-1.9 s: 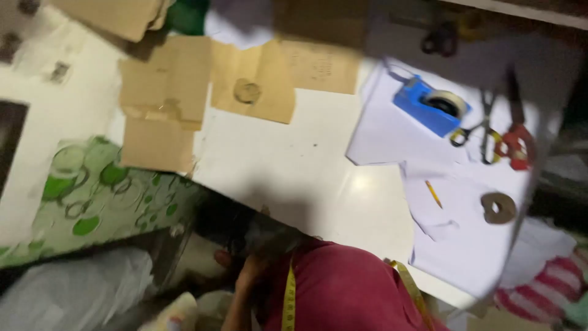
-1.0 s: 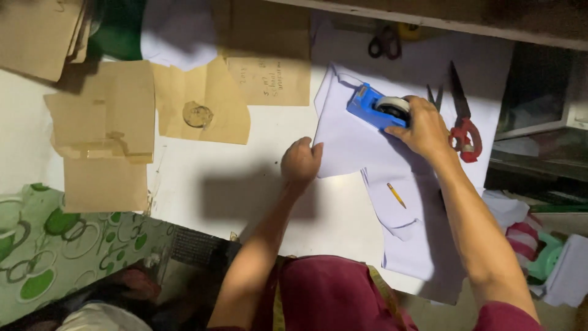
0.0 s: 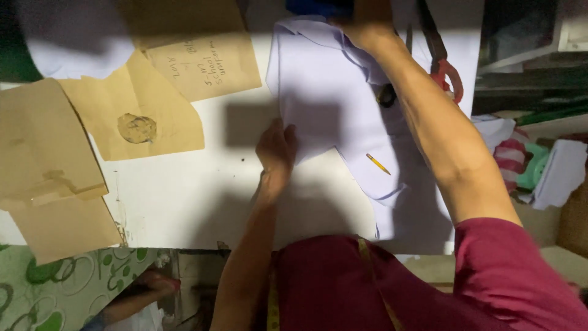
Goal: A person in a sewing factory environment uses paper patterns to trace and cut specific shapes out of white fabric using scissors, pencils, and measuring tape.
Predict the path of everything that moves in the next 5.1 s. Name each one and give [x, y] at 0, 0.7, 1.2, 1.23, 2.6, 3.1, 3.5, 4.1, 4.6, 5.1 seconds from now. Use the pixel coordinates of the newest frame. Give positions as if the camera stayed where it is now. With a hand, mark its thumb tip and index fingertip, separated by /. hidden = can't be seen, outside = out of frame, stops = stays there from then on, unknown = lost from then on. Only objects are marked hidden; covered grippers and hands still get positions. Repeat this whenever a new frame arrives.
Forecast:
short yellow pencil: [379, 165] [378, 165] hidden hidden hidden hidden hidden hidden [390, 44] [390, 44]
round metal ring weight: [444, 158] [444, 158] [445, 156] [445, 154] [457, 14] [457, 14] [457, 14] [457, 14] [457, 14] hidden
yellow and black scissors: [390, 90] [390, 90] [390, 90] [390, 90] [385, 81] [409, 49] [396, 31] [442, 95] stops
red-handled shears: [439, 60] [439, 60] [439, 60] [439, 60] [439, 60] [439, 60] [439, 60] [401, 79] [401, 92] [392, 152]
large white fabric piece: [354, 129] [361, 129] [355, 122] [356, 122] [353, 142] [340, 154] [339, 151] [346, 148] [354, 151] [307, 132]
left hand: [290, 127]/[283, 130] [288, 123]/[282, 133] [288, 123]/[283, 134] [289, 123]/[283, 134] [267, 138]/[265, 149] [227, 163]/[226, 174] [227, 163]/[221, 171] [358, 63]/[331, 71] [267, 27]/[273, 29] [24, 70]/[48, 56]
right hand: [328, 20]/outside [380, 173]/[380, 167] [430, 165]/[458, 149] [429, 165]/[456, 150] [376, 95]/[390, 85] [407, 37]/[410, 36] [395, 34]/[404, 25] [421, 106]/[428, 93] [409, 97]/[421, 108] [399, 158]/[410, 164]

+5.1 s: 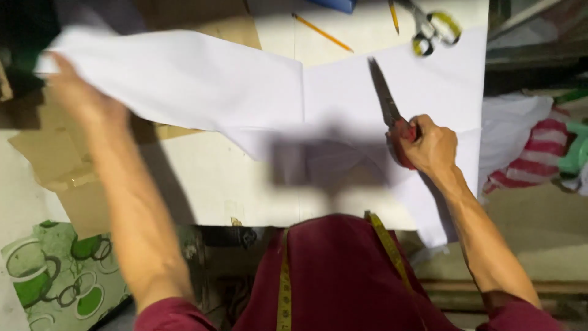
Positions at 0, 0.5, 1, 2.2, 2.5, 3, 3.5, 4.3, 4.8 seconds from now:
red-handled shears: [393, 120] [393, 140] [448, 168] [469, 254] [446, 263] [412, 217] [406, 163] [402, 183] [305, 253]
large white fabric piece: [308, 106] [306, 123] [314, 127] [339, 138] [338, 132] [317, 127] [295, 134] [296, 153] [298, 153]
left hand: [56, 53]/[75, 42] [63, 102]/[31, 108] [359, 157]/[359, 157] [380, 166]/[377, 162] [377, 157]/[377, 160] [372, 155]/[374, 156] [326, 170]/[328, 169] [271, 174]/[236, 170] [226, 195]/[225, 199]
right hand: [401, 125]/[413, 131] [391, 142]/[408, 137] [428, 155]/[440, 147] [438, 240]/[428, 254] [414, 251]/[409, 265] [398, 221]/[399, 227] [404, 166]/[417, 169] [407, 179]/[417, 179] [333, 230]/[347, 232]

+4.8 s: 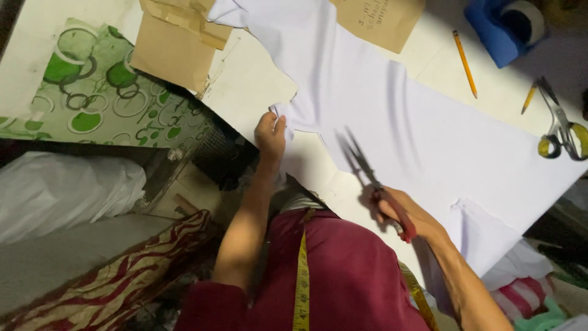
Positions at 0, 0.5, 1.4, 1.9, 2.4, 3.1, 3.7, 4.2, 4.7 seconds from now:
red-handled shears: [377, 187] [324, 151] [331, 140] [367, 162] [563, 115] [555, 107] [555, 107] [555, 107] hidden
large white fabric piece: [386, 124] [389, 119] [397, 110] [392, 111] [391, 114] [421, 112] [492, 84] [514, 100] [472, 109]
small white fabric scrap: hidden [282, 139] [258, 161] [244, 177] stops
left hand: [282, 116]/[279, 119] [277, 124]/[277, 130] [237, 153]/[221, 148] [329, 76]/[329, 72] [359, 50]/[377, 33] [401, 100]/[445, 66] [338, 71]/[325, 55] [287, 92]/[284, 87] [249, 48]/[236, 46]
right hand: [374, 201]/[374, 214] [318, 163]/[334, 175] [323, 152]/[340, 160] [363, 169]/[364, 163] [558, 89]/[561, 107] [406, 105]/[421, 81] [584, 75]/outside unknown

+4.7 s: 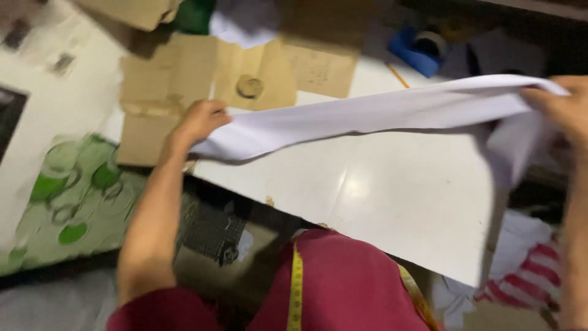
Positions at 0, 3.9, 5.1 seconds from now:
large white fabric piece: [423, 110] [391, 91] [401, 132]
left hand: [230, 119]/[219, 121] [225, 28]/[225, 17] [354, 189]/[359, 191]
right hand: [523, 92]/[533, 104] [507, 70]/[531, 62] [413, 221]/[414, 216]

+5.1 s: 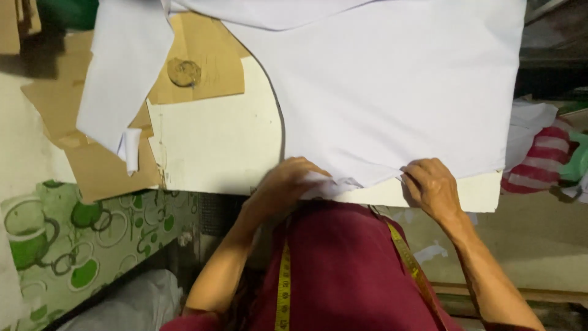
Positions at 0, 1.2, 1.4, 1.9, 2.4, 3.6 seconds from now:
large white fabric piece: [367, 87] [392, 99] [391, 83] [398, 75] [425, 52] [442, 45]
left hand: [326, 184]/[334, 181] [255, 140]/[264, 139] [252, 120]/[256, 118] [297, 90]/[284, 102] [313, 51]/[319, 78] [307, 73]/[314, 65]
right hand: [406, 178]/[406, 172] [425, 169]/[429, 171] [451, 159]/[448, 159] [394, 159]/[401, 134] [348, 88]/[352, 87] [381, 130]/[396, 122]

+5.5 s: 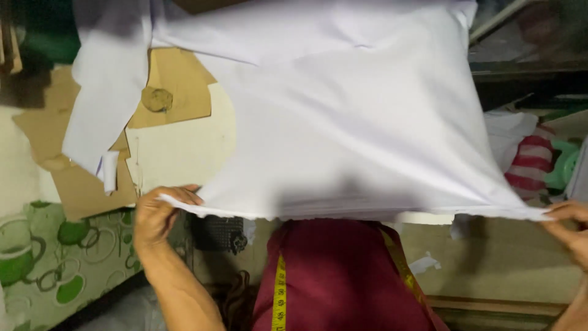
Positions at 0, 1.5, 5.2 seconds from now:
large white fabric piece: [340, 110] [339, 111] [333, 96]
left hand: [172, 201]/[185, 205] [199, 114]/[201, 120] [206, 67]/[199, 71]
right hand: [540, 217]/[543, 219] [499, 103]/[504, 108] [489, 58]/[492, 63]

